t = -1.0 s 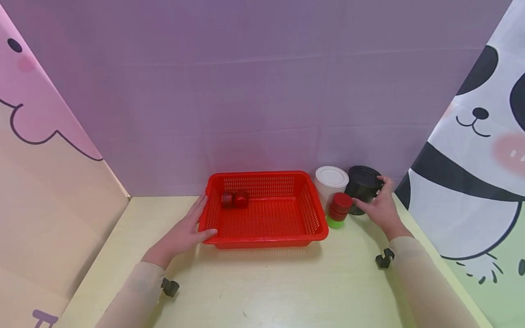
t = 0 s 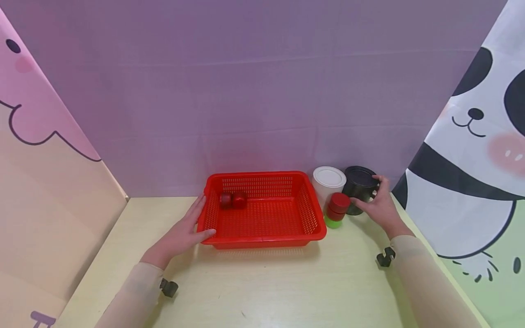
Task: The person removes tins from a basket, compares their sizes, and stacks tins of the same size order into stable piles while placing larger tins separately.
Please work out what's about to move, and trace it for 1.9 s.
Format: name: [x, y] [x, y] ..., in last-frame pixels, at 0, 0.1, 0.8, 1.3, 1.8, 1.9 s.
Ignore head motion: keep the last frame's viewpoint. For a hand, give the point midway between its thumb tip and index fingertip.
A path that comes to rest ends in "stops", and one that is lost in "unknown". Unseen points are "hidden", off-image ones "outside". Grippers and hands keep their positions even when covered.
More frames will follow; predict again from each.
right hand: [369, 186] [369, 186] [376, 177] [352, 167] [314, 163] [309, 165]

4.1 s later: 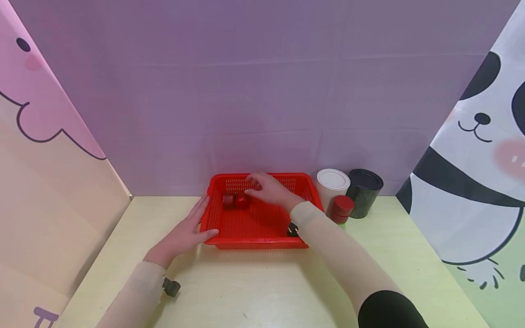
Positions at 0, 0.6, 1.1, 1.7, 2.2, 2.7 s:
right hand: [257, 188] [254, 193] [254, 195] [252, 197] [253, 200] [256, 198]

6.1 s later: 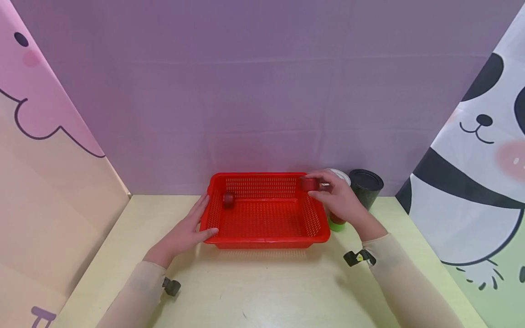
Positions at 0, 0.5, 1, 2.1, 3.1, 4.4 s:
small red tin: [309, 183] [330, 184] [341, 190] [346, 195] stops
right hand: [315, 185] [335, 186] [346, 191] [350, 197] [352, 198] [356, 191]

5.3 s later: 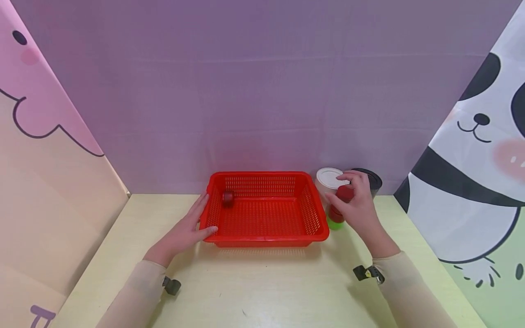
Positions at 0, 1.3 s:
right hand: [339, 187] [289, 189]

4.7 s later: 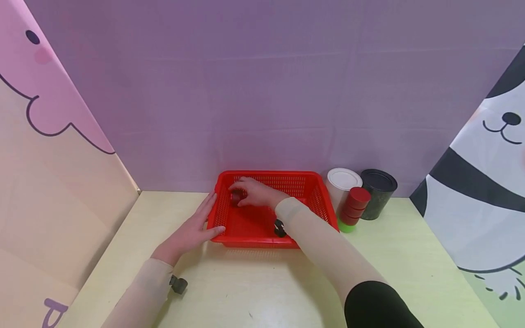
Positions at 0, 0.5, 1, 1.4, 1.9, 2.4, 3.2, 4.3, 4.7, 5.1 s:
small red tin: [235, 197] [237, 198] [238, 199] [239, 200] [240, 200] [240, 197] [243, 187] [242, 179] [244, 173] [252, 179]
right hand: [244, 197] [245, 199] [246, 201] [247, 202] [248, 203] [248, 200] [251, 189] [252, 181] [256, 175] [264, 179]

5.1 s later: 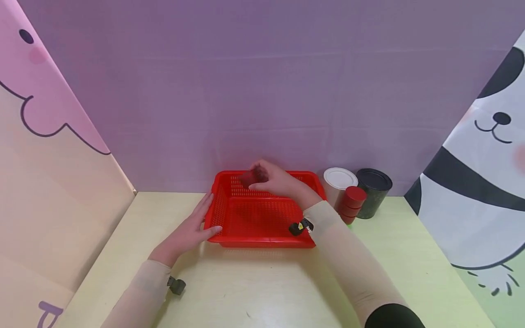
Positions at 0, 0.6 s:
small red tin: [249, 179] [260, 181]
right hand: [260, 179] [271, 182]

